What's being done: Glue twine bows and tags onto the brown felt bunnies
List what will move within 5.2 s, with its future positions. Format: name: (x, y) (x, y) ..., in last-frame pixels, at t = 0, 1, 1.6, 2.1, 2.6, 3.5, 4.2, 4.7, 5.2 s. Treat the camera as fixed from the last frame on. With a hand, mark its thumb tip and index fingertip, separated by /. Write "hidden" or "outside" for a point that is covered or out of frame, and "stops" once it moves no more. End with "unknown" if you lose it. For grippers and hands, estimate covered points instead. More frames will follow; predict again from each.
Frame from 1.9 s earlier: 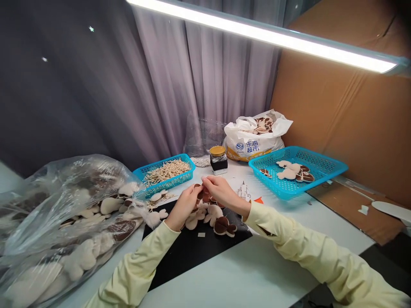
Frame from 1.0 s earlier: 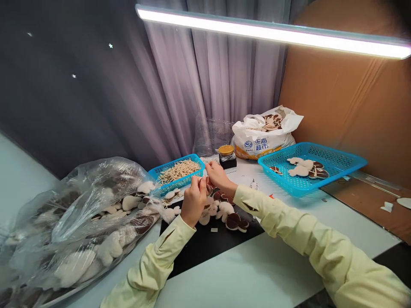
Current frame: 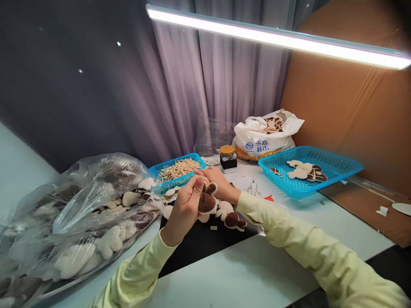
brown and cream felt bunny: (207, 200) (218, 196) (216, 195) (216, 189) (216, 186) (218, 190) (219, 193) (216, 193) (213, 200)
left hand: (205, 177)/(208, 191) (209, 210)/(216, 206) (207, 210)/(210, 213) (200, 202)/(204, 192) (212, 189)/(214, 188) (214, 189)/(216, 190) (215, 193)/(214, 191) (219, 196)/(218, 195) (217, 202)/(217, 202)
right hand: (198, 171)/(197, 173) (228, 201)/(223, 210) (227, 206)/(215, 197) (224, 192)/(225, 196) (222, 193)/(221, 176) (219, 193)/(219, 189) (217, 194)/(219, 193) (219, 188)/(219, 190) (219, 193)/(219, 198)

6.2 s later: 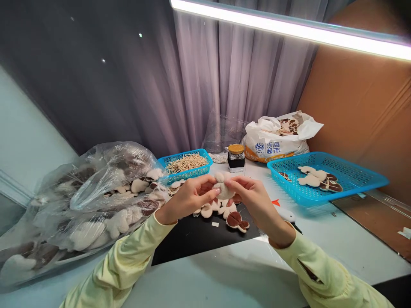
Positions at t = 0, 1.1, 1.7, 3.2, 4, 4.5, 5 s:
brown and cream felt bunny: (223, 187) (225, 187) (222, 195) (224, 195) (223, 191) (205, 228) (200, 233)
left hand: (222, 191)/(222, 191) (226, 191)/(226, 192) (222, 183)/(222, 196) (222, 184)/(222, 198) (224, 189)/(226, 190) (197, 232)/(204, 229) (180, 212)/(185, 208)
right hand: (226, 181)/(222, 187) (238, 186)/(228, 190) (240, 194)/(224, 193) (239, 194)/(225, 193) (227, 184)/(225, 176) (233, 212)/(230, 207) (240, 195)/(230, 192)

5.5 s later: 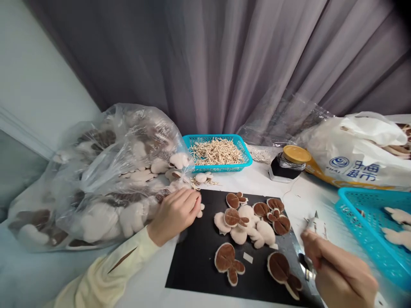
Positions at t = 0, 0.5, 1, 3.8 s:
brown and cream felt bunny: (228, 261) (228, 261) (245, 276) (252, 257)
left hand: (198, 198)/(200, 198) (210, 178)/(215, 171) (240, 277)/(260, 272) (241, 270)/(251, 255)
right hand: (315, 254)/(325, 276) (292, 222)/(285, 220) (286, 217)/(276, 202) (357, 275)/(331, 246)

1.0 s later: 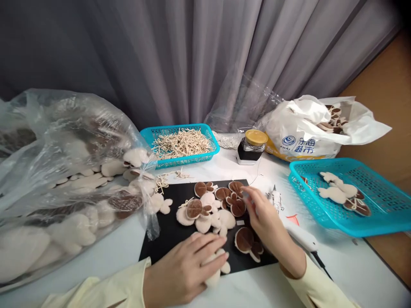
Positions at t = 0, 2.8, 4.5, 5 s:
brown and cream felt bunny: (215, 266) (221, 246) (223, 248) (231, 263)
left hand: (209, 270)/(227, 258) (209, 262)/(218, 246) (211, 247)/(220, 256) (229, 264)/(240, 273)
right hand: (249, 201)/(241, 189) (302, 236)/(285, 217) unknown

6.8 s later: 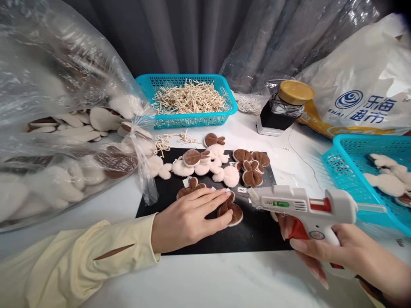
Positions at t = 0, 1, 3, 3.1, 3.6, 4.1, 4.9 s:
white hot glue gun: (303, 211) (297, 212) (302, 209) (308, 218) (293, 229) (296, 225) (291, 220)
left hand: (219, 218)/(230, 215) (224, 216)/(226, 208) (215, 231)/(212, 238) (222, 224)/(225, 212) (229, 222)/(229, 198) (229, 223)/(228, 200) (229, 220)/(229, 202)
right hand: (289, 236)/(300, 255) (283, 239)/(288, 252) (287, 239)/(280, 238) (294, 249)/(287, 250) (286, 256)/(283, 258) (287, 251)/(287, 257) (282, 243)/(300, 268)

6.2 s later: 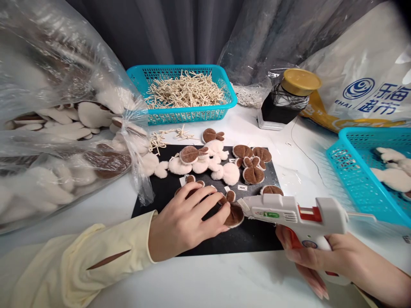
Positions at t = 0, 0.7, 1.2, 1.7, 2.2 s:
left hand: (226, 220)/(227, 207) (223, 211)/(223, 198) (222, 217)/(220, 216) (232, 220)/(225, 198) (230, 222)/(225, 198)
right hand: (285, 250)/(297, 261) (285, 251)/(301, 261) (285, 251)/(294, 256) (285, 256)/(311, 272) (284, 251)/(301, 259)

